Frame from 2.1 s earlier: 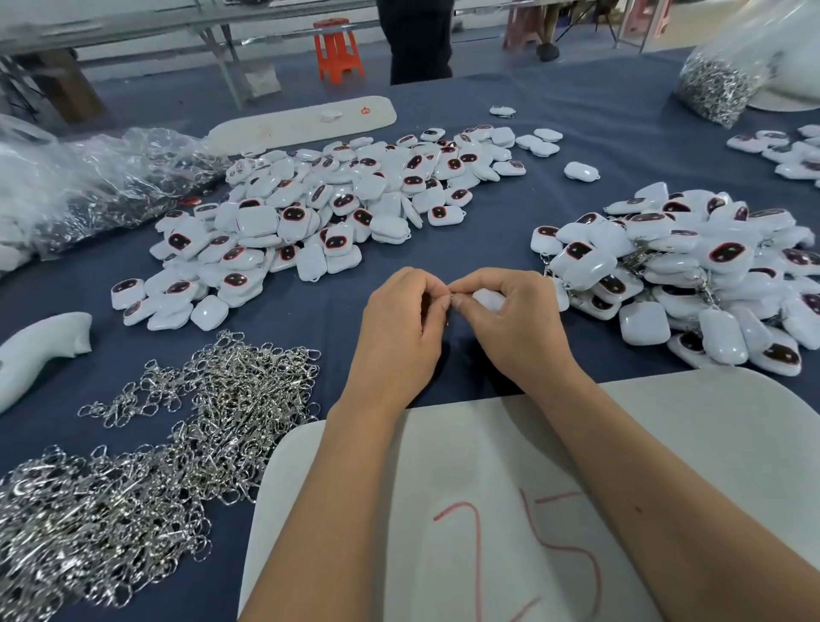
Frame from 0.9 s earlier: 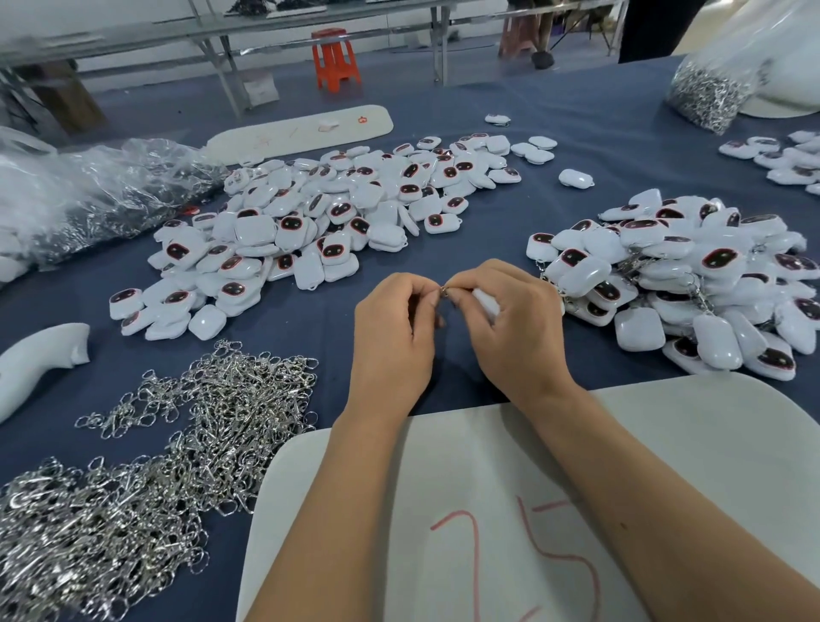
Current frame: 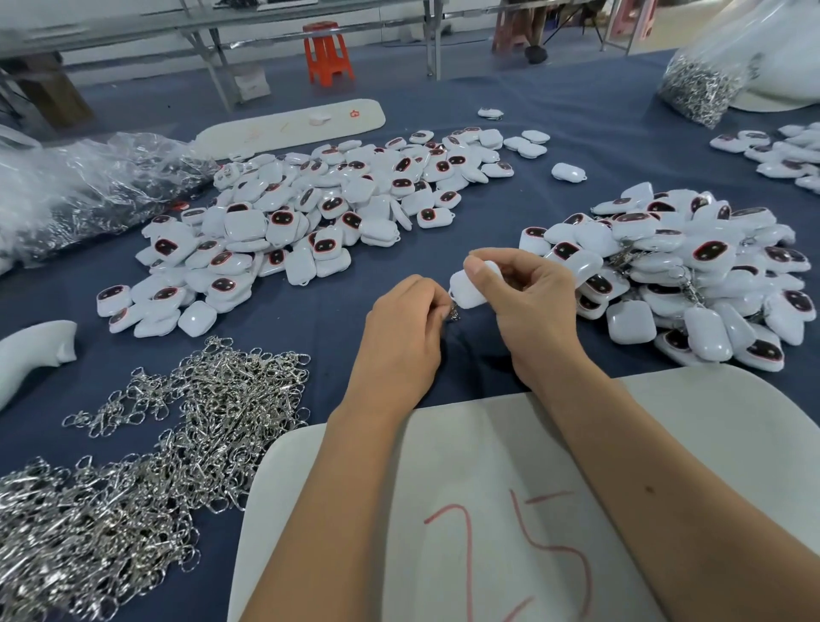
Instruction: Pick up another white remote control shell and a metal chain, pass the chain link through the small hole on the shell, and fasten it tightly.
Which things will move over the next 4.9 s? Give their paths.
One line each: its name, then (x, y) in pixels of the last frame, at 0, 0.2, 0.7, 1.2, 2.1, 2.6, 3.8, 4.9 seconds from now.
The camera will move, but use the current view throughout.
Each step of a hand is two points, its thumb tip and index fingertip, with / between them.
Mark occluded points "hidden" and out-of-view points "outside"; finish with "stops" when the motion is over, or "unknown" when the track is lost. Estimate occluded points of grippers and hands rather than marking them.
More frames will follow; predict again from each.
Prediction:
white remote control shell: (473, 285) (475, 285) (482, 281) (478, 286) (485, 278) (475, 282) (456, 271) (453, 281)
metal keychain clasp: (451, 313) (452, 312) (452, 313) (451, 313) (448, 295) (450, 313) (422, 277) hidden
left hand: (431, 307)/(441, 314) (433, 307)/(443, 315) (432, 305)/(444, 312) (429, 305)/(443, 315) (452, 297)/(456, 280) (443, 305)/(444, 312) (417, 282)/(417, 278) (409, 304)/(420, 307)
right hand: (467, 262)/(472, 259) (481, 252)/(476, 274) (468, 263)/(470, 274) (466, 268)/(468, 280) (478, 264)/(480, 276) (473, 263)/(472, 277) (457, 272)/(449, 263) (449, 287)/(445, 274)

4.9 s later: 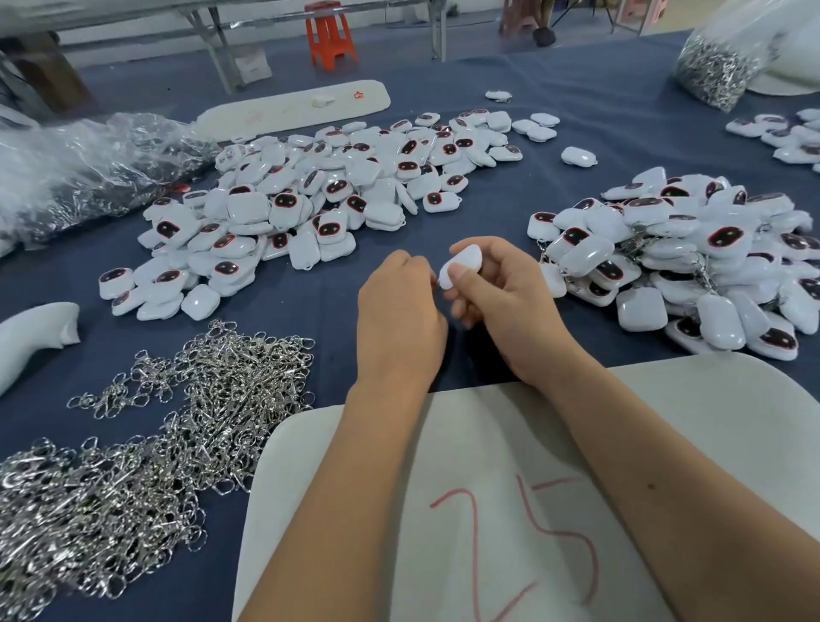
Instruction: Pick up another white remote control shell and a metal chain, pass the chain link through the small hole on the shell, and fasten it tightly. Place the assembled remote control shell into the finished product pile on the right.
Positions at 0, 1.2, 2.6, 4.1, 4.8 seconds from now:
white remote control shell: (460, 265) (466, 253) (489, 251) hidden hidden
metal keychain clasp: hidden (434, 266) (454, 271) hidden hidden
white remote control shell: (200, 301) (200, 301) (200, 301) hidden (296, 247)
left hand: (415, 288)/(426, 292) (420, 268)/(439, 265) (447, 281)/(443, 275) (166, 324)/(152, 313) (260, 315)/(256, 310)
right hand: (456, 271)/(453, 259) (473, 263)/(459, 235) (499, 246)/(497, 232) (220, 307)/(165, 302) (313, 241)/(298, 228)

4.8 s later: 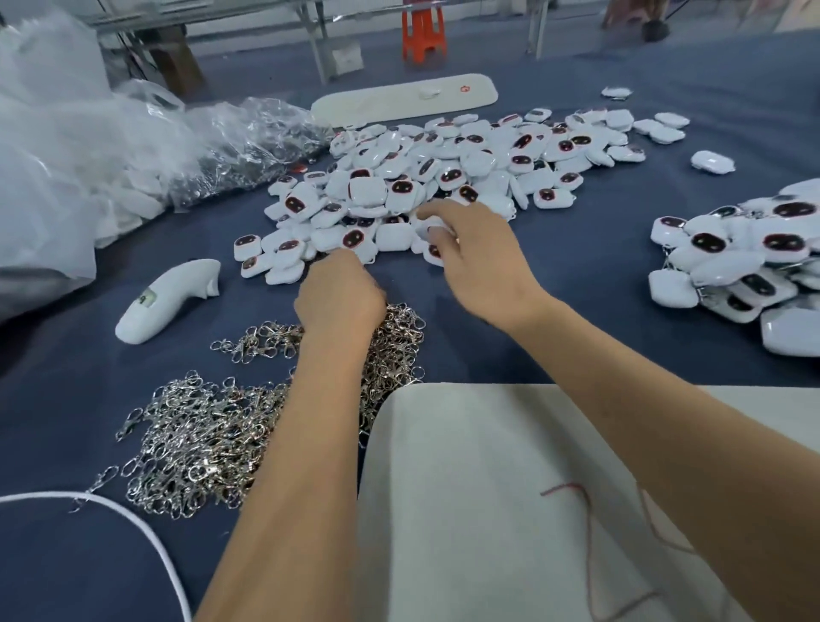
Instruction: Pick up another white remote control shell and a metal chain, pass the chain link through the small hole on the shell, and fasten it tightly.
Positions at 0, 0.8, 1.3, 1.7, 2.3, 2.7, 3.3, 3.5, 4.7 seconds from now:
white remote control shell: (433, 228) (612, 283) (624, 286) (626, 286) (628, 286) (625, 287) (630, 285) (633, 283) (625, 283)
metal keychain clasp: hidden (539, 270) (553, 279) (554, 284) (556, 275) (557, 291) (554, 282) stops
left hand: (373, 290)/(368, 286) (535, 283)/(537, 281) (531, 284)/(541, 284) (537, 280)/(544, 283) (548, 285)/(554, 285) (540, 283)/(549, 289) (545, 275)/(553, 282) (546, 282)/(557, 288) (551, 278)/(558, 285)
right hand: (438, 225)/(422, 212) (556, 276)/(548, 280) (570, 282)/(555, 280) (575, 274)/(563, 261) (567, 277)/(560, 277) (566, 282)/(555, 278) (564, 278)/(559, 280) (569, 276)/(562, 276) (567, 276)/(555, 279)

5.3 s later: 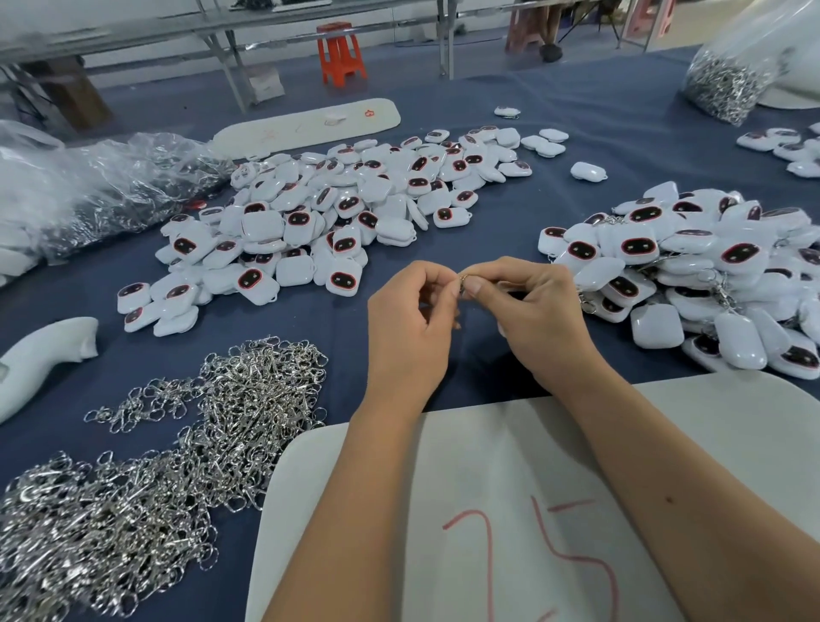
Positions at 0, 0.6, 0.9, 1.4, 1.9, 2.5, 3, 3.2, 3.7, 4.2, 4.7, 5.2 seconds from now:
white remote control shell: (512, 294) (498, 296) (488, 277) (492, 284) (487, 282) (488, 279) (483, 283) (479, 280) (488, 279) (481, 290) (492, 275) (493, 280)
metal keychain clasp: (460, 290) (453, 305) (465, 314) (468, 317) (458, 297) (463, 285) (460, 304) (454, 303) (460, 284) (464, 288) stops
left hand: (449, 283)/(458, 288) (436, 296)/(447, 303) (447, 307)/(456, 314) (446, 307)/(457, 315) (443, 296)/(452, 305) (457, 287)/(461, 278) (448, 304)/(454, 313) (444, 302)/(452, 311) (450, 292)/(453, 287) (442, 306)/(447, 324) (458, 292)/(469, 296) (454, 296)/(460, 300)
right hand: (470, 282)/(457, 286) (502, 275)/(492, 257) (481, 270)/(484, 255) (485, 279)/(495, 271) (473, 276)/(499, 274) (488, 263)/(501, 269) (472, 282)/(495, 271) (467, 277)/(488, 265) (484, 264)/(503, 270) (466, 288)/(492, 285) (492, 258)/(509, 266) (487, 262)/(504, 269)

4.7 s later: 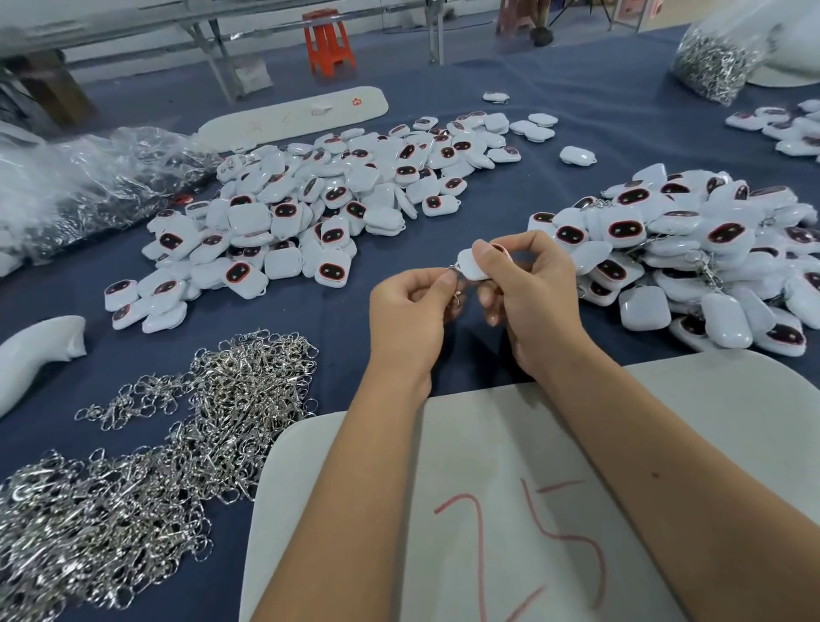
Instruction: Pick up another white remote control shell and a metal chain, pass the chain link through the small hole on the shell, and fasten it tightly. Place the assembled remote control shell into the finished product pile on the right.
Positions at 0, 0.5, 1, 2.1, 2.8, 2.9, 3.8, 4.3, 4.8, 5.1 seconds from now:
white remote control shell: (480, 262) (481, 266) (478, 273) (464, 269) (481, 260) (482, 260) (472, 250) (439, 312) (505, 241) (580, 224)
metal keychain clasp: (456, 280) (454, 282) (443, 292) (435, 281) (450, 269) (452, 264) (444, 269) (434, 333) (505, 260) (511, 260)
left hand: (447, 279)/(458, 283) (442, 284)/(449, 288) (439, 293)/(445, 299) (418, 288)/(429, 288) (441, 273)/(442, 274) (447, 273)/(440, 271) (433, 280)/(435, 272) (417, 275)/(412, 271) (440, 269)/(446, 267) (497, 250)/(505, 250)
right hand: (480, 244)/(497, 252) (474, 249)/(492, 255) (471, 258)/(487, 260) (463, 264)/(477, 257) (484, 250)/(495, 249) (485, 250)/(494, 249) (486, 239)/(484, 225) (453, 279)/(437, 271) (499, 254)/(507, 208) (579, 209)/(596, 164)

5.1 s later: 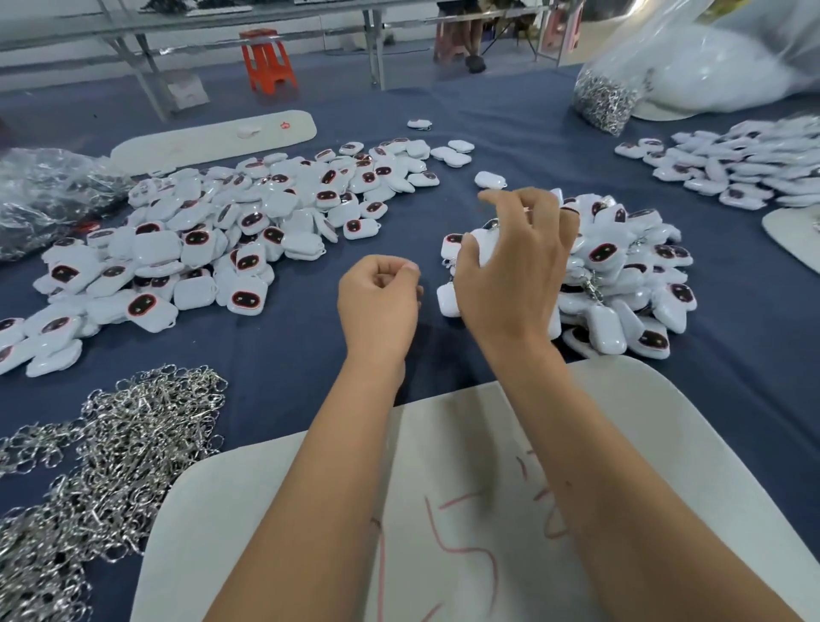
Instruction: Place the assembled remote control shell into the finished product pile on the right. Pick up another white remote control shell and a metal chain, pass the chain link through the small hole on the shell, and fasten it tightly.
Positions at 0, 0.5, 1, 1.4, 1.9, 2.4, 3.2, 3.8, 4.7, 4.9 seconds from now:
white remote control shell: (483, 246) (415, 289) (415, 289) (415, 289) hidden hidden hidden hidden hidden hidden
white remote control shell: (246, 298) (237, 291) (214, 334) (306, 337) (393, 317) (393, 311) (400, 308) (406, 303) (407, 309) (405, 310)
metal keychain clasp: hidden hidden hidden (263, 301) (345, 313) (347, 314) (354, 309) (361, 298) stops
left hand: (405, 274)/(412, 274) (222, 349)/(212, 333) (182, 369)/(181, 367) (262, 309)/(262, 313) (338, 325)/(336, 317) (342, 321)/(340, 328) (346, 318)/(351, 322) (347, 304)/(356, 310) (347, 297)/(356, 304) (344, 295)/(354, 301)
right hand: (474, 234)/(486, 193) (257, 338)/(226, 300) (200, 329)/(211, 323) (304, 295)/(282, 297) (362, 309)/(356, 320) (360, 313)/(352, 314) (364, 310)/(357, 314) (371, 302)/(363, 309) stops

